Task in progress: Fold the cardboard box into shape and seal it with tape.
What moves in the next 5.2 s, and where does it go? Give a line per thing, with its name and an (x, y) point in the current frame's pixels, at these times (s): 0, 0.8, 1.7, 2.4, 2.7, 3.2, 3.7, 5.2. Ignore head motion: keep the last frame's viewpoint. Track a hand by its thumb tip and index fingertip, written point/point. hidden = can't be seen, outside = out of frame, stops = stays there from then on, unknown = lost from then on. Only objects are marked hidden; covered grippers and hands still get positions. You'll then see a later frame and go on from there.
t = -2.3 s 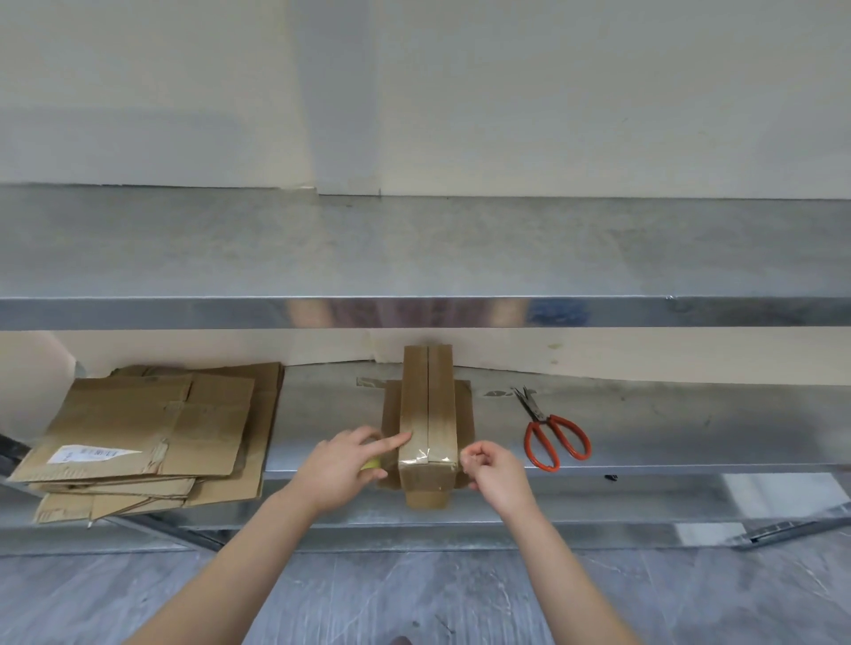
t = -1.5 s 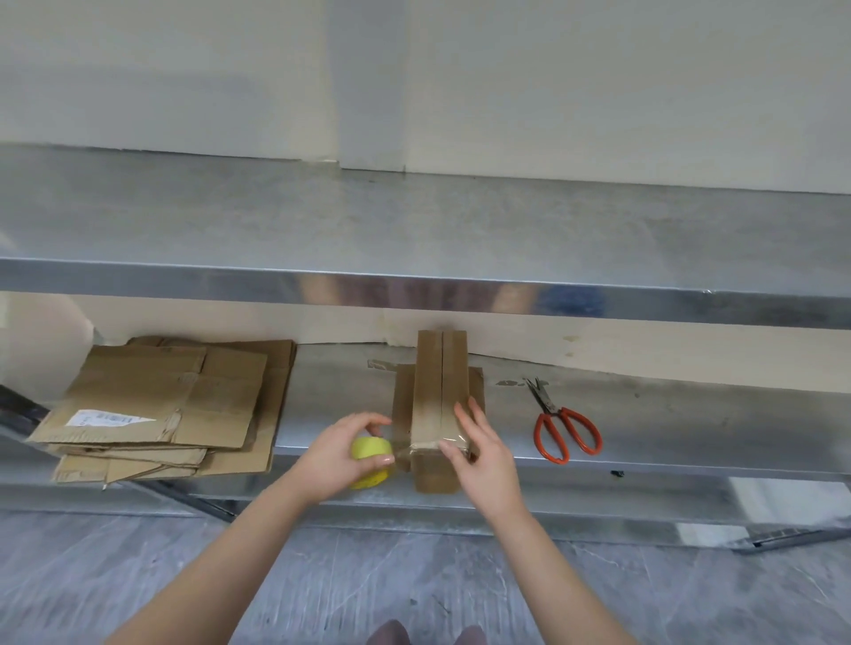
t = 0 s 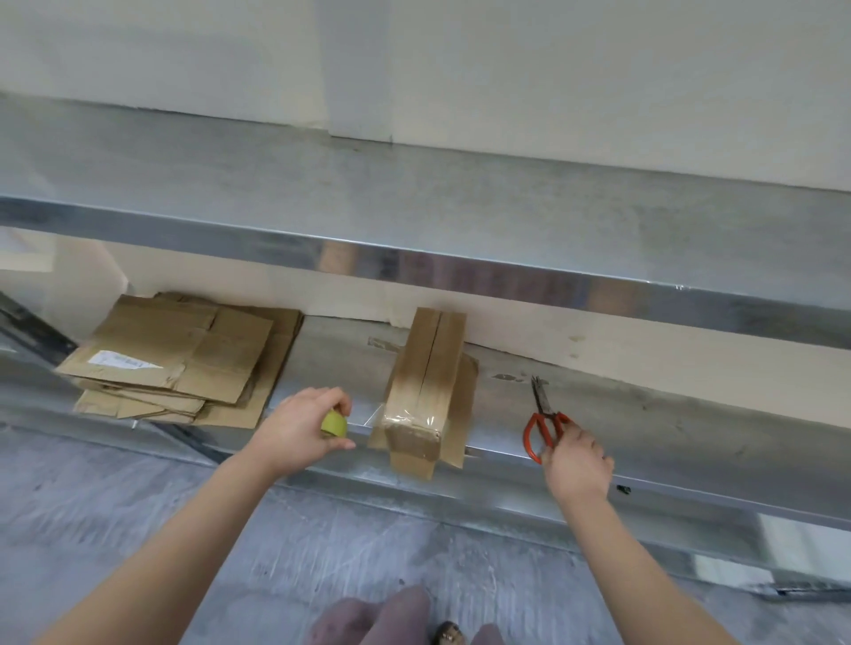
yellowish roll of clear tape: (332, 423) (330, 405) (324, 406) (322, 400) (325, 405) (327, 409) (314, 424) (250, 410)
red-handled scissors: (544, 419) (401, 516) (364, 493) (501, 523) (529, 445) (509, 424) (516, 430) (516, 430)
left hand: (356, 446)/(344, 416) (346, 423)/(344, 397) (343, 423)/(337, 397) (339, 413)/(337, 391) (345, 417)/(340, 395) (348, 419)/(342, 399) (343, 425)/(331, 408) (269, 422)/(272, 399)
right hand: (551, 445)/(570, 436) (376, 535)/(397, 519) (343, 496)/(345, 498) (473, 532)/(495, 517) (515, 460)/(538, 448) (486, 455)/(501, 420) (391, 455)/(397, 416) (272, 415)/(278, 420)

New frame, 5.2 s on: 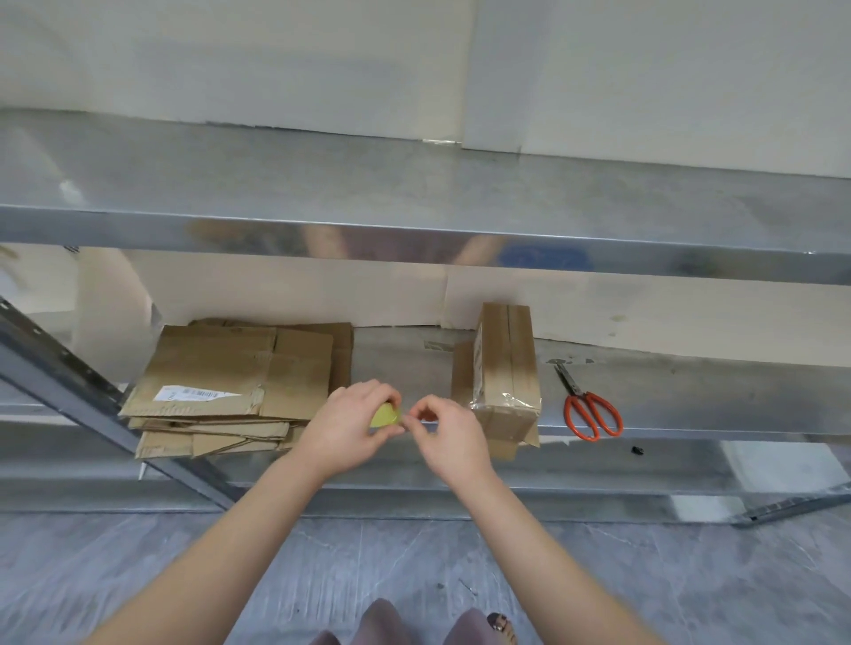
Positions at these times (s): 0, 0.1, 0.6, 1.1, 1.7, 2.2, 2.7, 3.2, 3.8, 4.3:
yellowish roll of clear tape: (383, 416) (386, 419) (359, 388) (365, 389) stops
left hand: (406, 424)/(399, 403) (400, 425)/(405, 399) (383, 420)/(387, 384) (385, 416)/(387, 387) (463, 447)/(459, 400) (509, 433)/(485, 389) (495, 415)/(494, 395) (516, 428)/(508, 394) (513, 419)/(502, 380) (489, 386)/(468, 324)
right hand: (405, 417)/(410, 421) (411, 415)/(415, 421) (407, 418)/(410, 424) (411, 411)/(426, 393) (482, 441)/(485, 409) (528, 428)/(526, 402) (520, 424)/(529, 405) (539, 422)/(552, 392) (530, 419)/(548, 382) (538, 425)/(562, 411)

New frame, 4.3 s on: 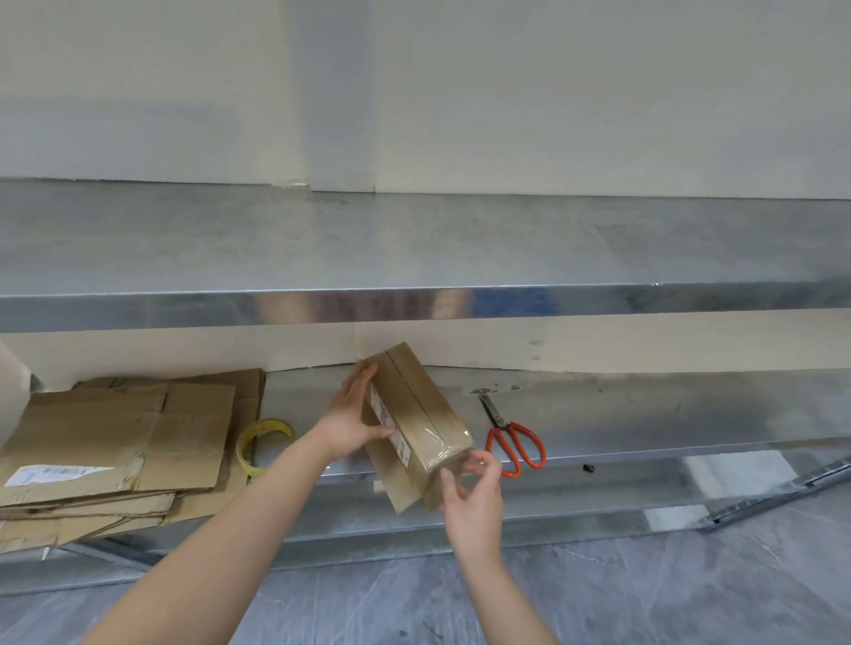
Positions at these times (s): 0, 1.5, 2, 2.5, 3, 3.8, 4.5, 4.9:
small brown cardboard box: (415, 422) (413, 428) (415, 397) (414, 414) stops
yellowish roll of clear tape: (265, 447) (265, 447) (265, 447) (265, 447) (265, 447) (264, 448) (322, 488) (349, 462)
left hand: (395, 430)/(374, 362) (404, 485)/(354, 433) (404, 445)/(397, 408) (397, 468)/(395, 421) (321, 486)/(318, 437) (264, 470)/(266, 461) (327, 513)/(348, 469) (367, 480)/(358, 442)
right hand: (443, 470)/(467, 453) (394, 490)/(427, 434) (433, 450)/(444, 400) (432, 464)/(441, 418) (360, 526)/(357, 478) (329, 460)/(328, 458) (394, 488)/(405, 499) (439, 454)/(450, 468)

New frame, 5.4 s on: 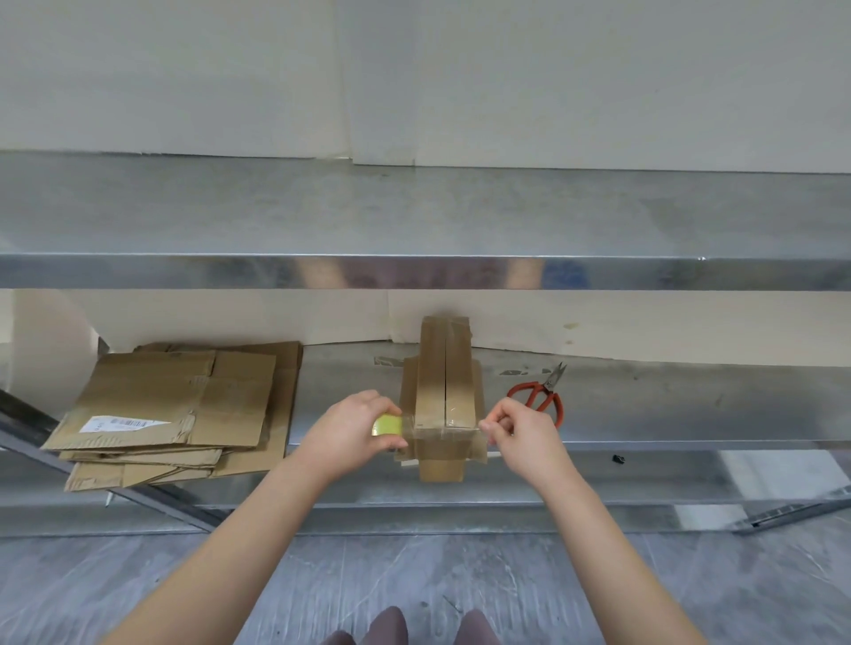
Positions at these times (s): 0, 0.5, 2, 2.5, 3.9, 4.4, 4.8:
yellowish roll of clear tape: (387, 427) hidden (381, 424) (381, 427) (368, 426) stops
red-handled scissors: (541, 396) (541, 396) (541, 396) (541, 391) (397, 532) (392, 504) (398, 507)
left hand: (409, 439)/(399, 410) (413, 435)/(436, 407) (394, 437)/(395, 414) (396, 443)/(395, 421) (385, 439)/(385, 416) stops
right hand: (482, 419)/(487, 429) (479, 426)/(481, 432) (452, 417)/(453, 393) (528, 403)/(535, 393) (363, 543)/(393, 531) (383, 501)/(386, 505) (394, 507)/(398, 512)

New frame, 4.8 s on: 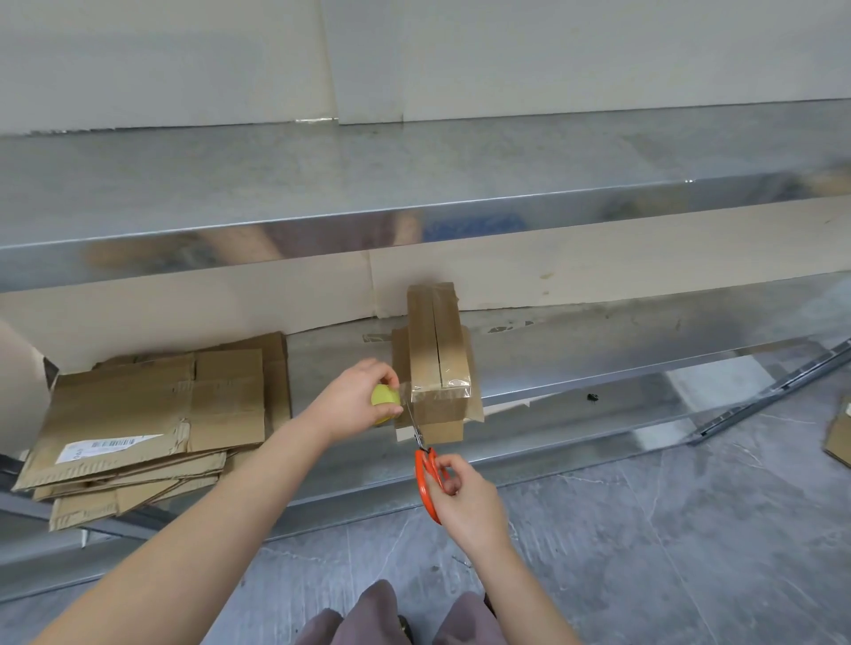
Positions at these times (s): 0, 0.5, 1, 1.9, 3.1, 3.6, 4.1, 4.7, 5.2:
yellowish roll of clear tape: (384, 398) (379, 393) (385, 395) (380, 400) (327, 412) (296, 399) stops
red-handled scissors: (425, 468) (505, 457) (512, 372) (507, 362) stops
left hand: (401, 406)/(395, 384) (397, 403)/(390, 385) (403, 404)/(395, 387) (394, 404)/(386, 390) (346, 423)/(345, 395) (312, 428)/(314, 377) (315, 424)/(321, 389) (338, 445)/(333, 397) (420, 407)/(400, 371)
right hand: (424, 468)/(428, 472) (502, 466)/(511, 439) (517, 388)/(530, 366) (444, 413)/(439, 380) (346, 407)/(351, 409) (333, 426)/(337, 430) (343, 402)/(352, 401) (346, 439)/(346, 402) (445, 413)/(442, 383)

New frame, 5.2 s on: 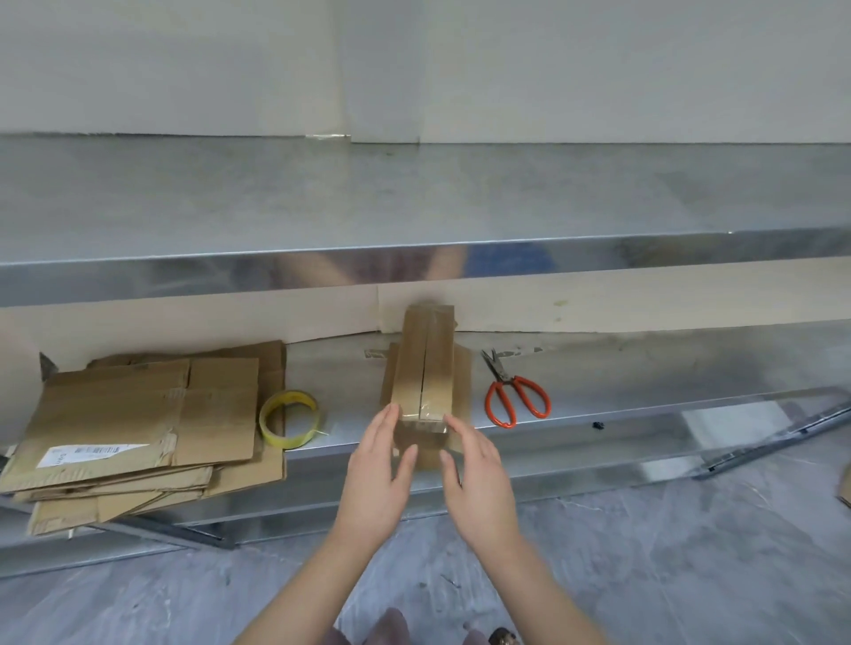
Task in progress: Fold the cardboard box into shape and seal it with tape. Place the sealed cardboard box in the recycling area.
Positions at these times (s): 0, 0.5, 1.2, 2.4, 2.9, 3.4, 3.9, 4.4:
small brown cardboard box: (425, 378) (433, 383) (433, 383) (430, 434) (462, 370) (439, 388) (472, 388) (668, 404)
left hand: (416, 441)/(398, 399) (419, 421)/(414, 389) (416, 432)/(419, 388) (429, 400)/(407, 379) (459, 398)/(431, 349) (430, 448)/(415, 404) (385, 446)/(378, 385) (590, 454)/(585, 391)
right hand: (443, 449)/(442, 415) (445, 427)/(451, 415) (447, 436)/(456, 421) (465, 418)/(462, 418) (496, 417)/(503, 377) (428, 466)/(454, 412) (462, 455)/(489, 424) (680, 473)/(705, 446)

